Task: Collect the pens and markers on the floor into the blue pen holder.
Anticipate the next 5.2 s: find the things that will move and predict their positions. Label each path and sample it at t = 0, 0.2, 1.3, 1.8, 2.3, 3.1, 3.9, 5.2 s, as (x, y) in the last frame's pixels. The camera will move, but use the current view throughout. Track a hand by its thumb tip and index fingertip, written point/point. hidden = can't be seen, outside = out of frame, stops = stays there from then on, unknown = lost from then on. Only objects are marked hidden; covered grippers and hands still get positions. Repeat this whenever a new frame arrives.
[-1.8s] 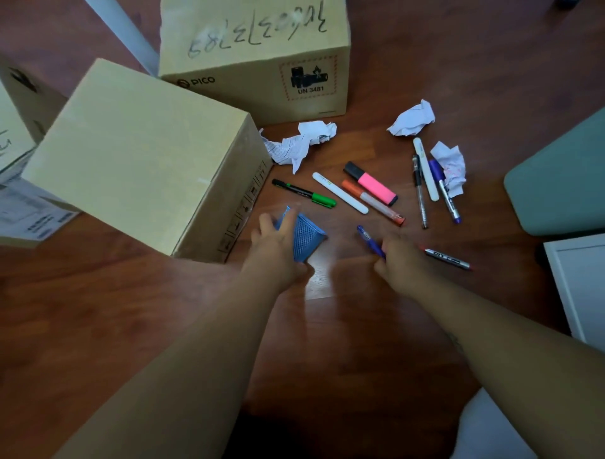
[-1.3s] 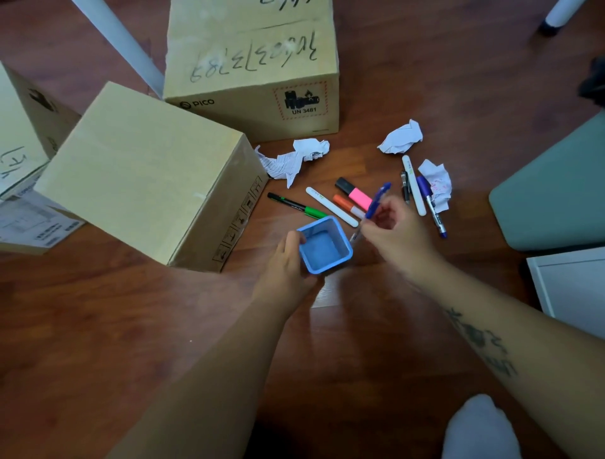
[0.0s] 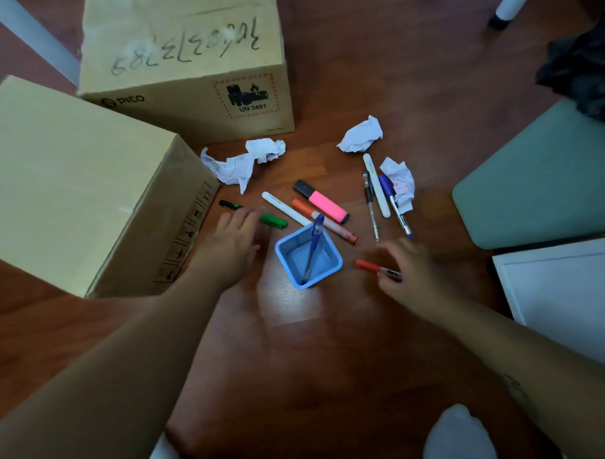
green and black marker: (257, 216) (258, 215) (287, 226) (311, 271) stops
red pen: (380, 270) (375, 268) (315, 233) stops
white marker: (287, 209) (287, 209) (287, 209) (287, 209) (292, 218) (273, 183) (305, 256) (305, 256)
orange-capped marker: (324, 221) (324, 221) (324, 221) (324, 221) (322, 218) (330, 225) (304, 264) (304, 264)
pink highlighter: (321, 202) (321, 202) (321, 202) (321, 202) (321, 202) (321, 202) (321, 202) (271, 193)
black gel pen: (371, 205) (371, 205) (371, 205) (371, 205) (371, 205) (371, 205) (371, 205) (321, 242)
left hand: (259, 248)/(260, 205) (255, 235)/(269, 209) (292, 233)/(284, 223) (265, 211)/(262, 207) (276, 222)/(284, 211) (275, 210)/(270, 197) (298, 189)/(297, 183) (284, 219)/(276, 195)
right hand: (379, 276)/(374, 249) (380, 278)/(379, 261) (354, 217)/(350, 202) (353, 227)/(353, 216) (340, 228)/(340, 221) (314, 246)/(321, 237) (375, 218)/(380, 214) (321, 251)/(315, 238)

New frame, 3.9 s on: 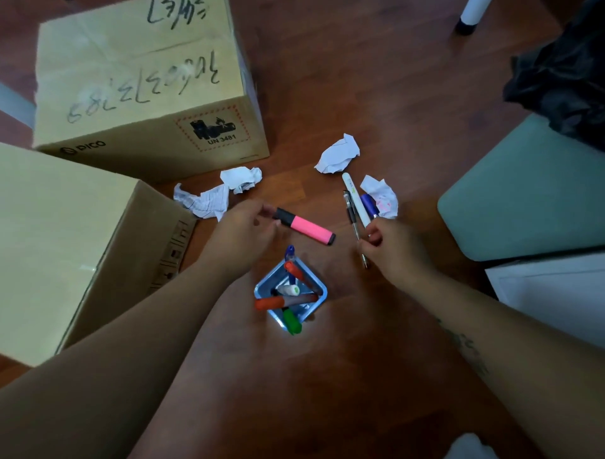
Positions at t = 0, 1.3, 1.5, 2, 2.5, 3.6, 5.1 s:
pink highlighter: (305, 226) (241, 237) (272, 262) (263, 260) (265, 252) (249, 293) (268, 309)
black gel pen: (355, 228) (297, 289) (289, 294) (263, 312) stops
white marker: (356, 200) (356, 200) (356, 200) (356, 200) (356, 205) (332, 302) (309, 303)
blue-capped white marker pen: (371, 207) (371, 207) (371, 207) (371, 207) (371, 207) (371, 207) (383, 245)
left hand: (276, 220)/(274, 214) (257, 263)/(246, 238) (268, 278)/(259, 258) (246, 247)/(251, 237) (259, 267)/(255, 257) (276, 299)/(266, 286) (278, 267)/(255, 286)
right hand: (360, 241)/(364, 236) (303, 289)/(296, 274) (314, 283)/(312, 244) (352, 266)/(357, 249) (359, 233)/(368, 225) (359, 284)/(376, 283) (399, 262)/(409, 267)

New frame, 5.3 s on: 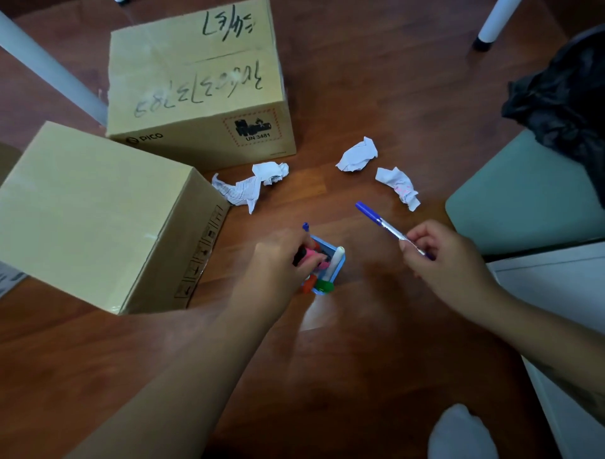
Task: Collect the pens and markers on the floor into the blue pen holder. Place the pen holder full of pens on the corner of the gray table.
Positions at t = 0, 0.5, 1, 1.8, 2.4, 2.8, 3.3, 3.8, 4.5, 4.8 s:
blue mesh pen holder: (325, 265) (325, 265) (325, 265) (325, 265) (325, 265) (325, 265) (336, 254) hidden hidden hidden
blue gel pen: (306, 230) (306, 230) (306, 230) (306, 230) (306, 230) (306, 230) (316, 263) hidden hidden hidden
green and black marker: (323, 286) (323, 286) (323, 286) (323, 286) (323, 286) (323, 286) (336, 272) hidden hidden hidden
red pen: (315, 252) (315, 252) (315, 252) (315, 252) (315, 252) (315, 252) (329, 254) hidden hidden hidden
white marker: (311, 268) (311, 268) (311, 268) (311, 268) (311, 268) (311, 268) (320, 242) outside hidden hidden
orange-capped marker: (309, 283) (309, 283) (309, 283) (309, 283) (309, 283) (309, 283) (313, 251) hidden hidden hidden
pink highlighter: (312, 257) (331, 265) (326, 258) (326, 258) (326, 258) (326, 258) (339, 258) hidden hidden hidden
black gel pen: (305, 263) (305, 263) (305, 263) (305, 263) hidden hidden hidden outside hidden hidden
white marker: (335, 261) (335, 261) (335, 261) (335, 261) (335, 261) (335, 261) (355, 264) hidden hidden hidden
blue-capped white marker pen: (393, 230) (363, 248) (348, 262) (348, 262) (348, 262) (348, 262) (344, 236) hidden hidden hidden
left hand: (317, 257)/(309, 257) (335, 281)/(329, 259) (313, 284)/(314, 227) (306, 290)/(317, 259) (332, 320)/(309, 237) (339, 297)/(329, 259) (335, 287)/(325, 236) (334, 108)/outside unknown
right hand: (399, 244)/(408, 248) (360, 252)/(358, 246) (322, 293)/(316, 222) (330, 276)/(321, 260) (350, 312)/(348, 238) (348, 290)/(348, 268) (337, 280)/(337, 230) (355, 112)/(369, 1) unknown

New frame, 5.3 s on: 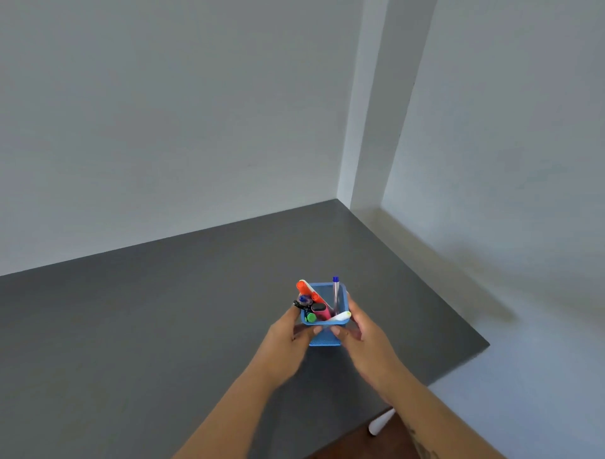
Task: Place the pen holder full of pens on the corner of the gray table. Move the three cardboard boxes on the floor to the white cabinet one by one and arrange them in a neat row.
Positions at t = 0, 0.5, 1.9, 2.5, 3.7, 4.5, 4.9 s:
blue mesh pen holder: (325, 313) (325, 263) (333, 196) stops
blue gel pen: (304, 301) (311, 247) hidden hidden hidden hidden hidden
green and black marker: (311, 317) (316, 255) (332, 189) (334, 186) hidden hidden hidden
red pen: (317, 298) (319, 243) (330, 181) (331, 179) hidden hidden hidden
white marker: (308, 286) hidden (320, 179) (320, 176) hidden hidden hidden
orange-capped marker: (303, 289) (310, 236) (323, 176) stops
pink highlighter: (320, 311) (324, 253) (333, 190) (334, 189) hidden hidden hidden
black gel pen: (301, 305) (311, 252) hidden hidden hidden hidden hidden
white marker: (340, 317) (332, 263) (340, 192) stops
blue-capped white marker pen: (336, 292) (331, 242) (334, 176) (333, 175) hidden hidden hidden
left hand: (314, 329)/(320, 312) (315, 280)/(313, 259) (269, 271)/(266, 279) (278, 281)/(266, 273) outside/(268, 449) outside outside
right hand: (333, 325)/(337, 292) (329, 275)/(335, 255) (325, 206)/(344, 196) (324, 218)/(336, 209) outside/(365, 429) outside outside

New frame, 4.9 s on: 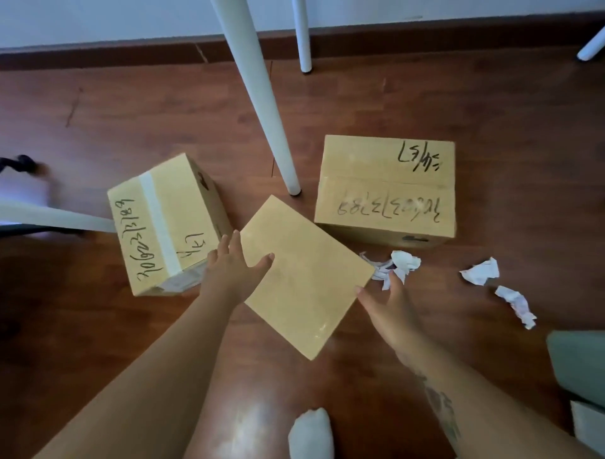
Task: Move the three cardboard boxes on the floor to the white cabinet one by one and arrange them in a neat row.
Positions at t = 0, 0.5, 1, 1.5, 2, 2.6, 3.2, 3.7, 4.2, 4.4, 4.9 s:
plain-topped cardboard box: (298, 277) (297, 281) (317, 315) hidden hidden hidden hidden hidden hidden hidden hidden
left hand: (270, 253)/(234, 230) (269, 248)/(236, 236) (236, 260)/(191, 247) unknown
right hand: (358, 285)/(391, 270) (337, 284)/(348, 286) (399, 296)/(418, 298) unknown

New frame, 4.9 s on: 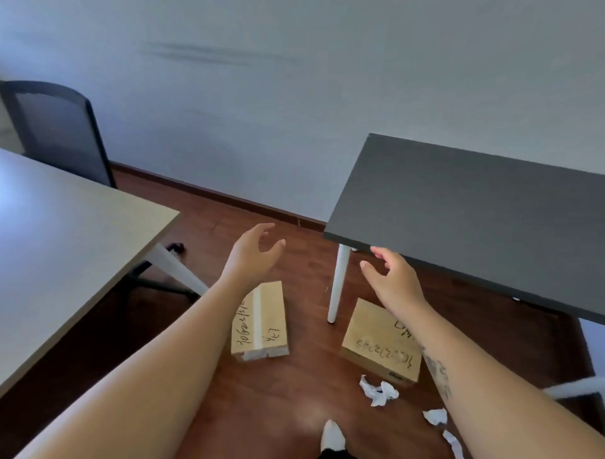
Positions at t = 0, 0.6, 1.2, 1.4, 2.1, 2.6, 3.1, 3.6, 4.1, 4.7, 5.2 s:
cardboard box with white tape: (260, 320) (260, 320) (260, 320) (260, 320) (256, 317) (259, 314) (257, 298) (250, 271) (235, 271) (315, 331) outside
left hand: (284, 238)/(275, 222) (211, 260)/(193, 259) (214, 291)/(202, 299) (228, 311)/(216, 320) (241, 338)/(236, 352) (238, 325)/(236, 336) (232, 310)/(229, 311) (215, 278)/(211, 278) (194, 261)/(189, 260) (280, 280)/(283, 279) outside/(569, 454)
right hand: (364, 258)/(371, 243) (271, 225)/(274, 217) (260, 254)/(263, 250) (261, 269)/(265, 263) (262, 288)/(265, 280) (273, 297)/(279, 291) (275, 283)/(282, 276) (277, 260)/(285, 255) (273, 266)/(291, 264) (369, 369)/(392, 383) outside

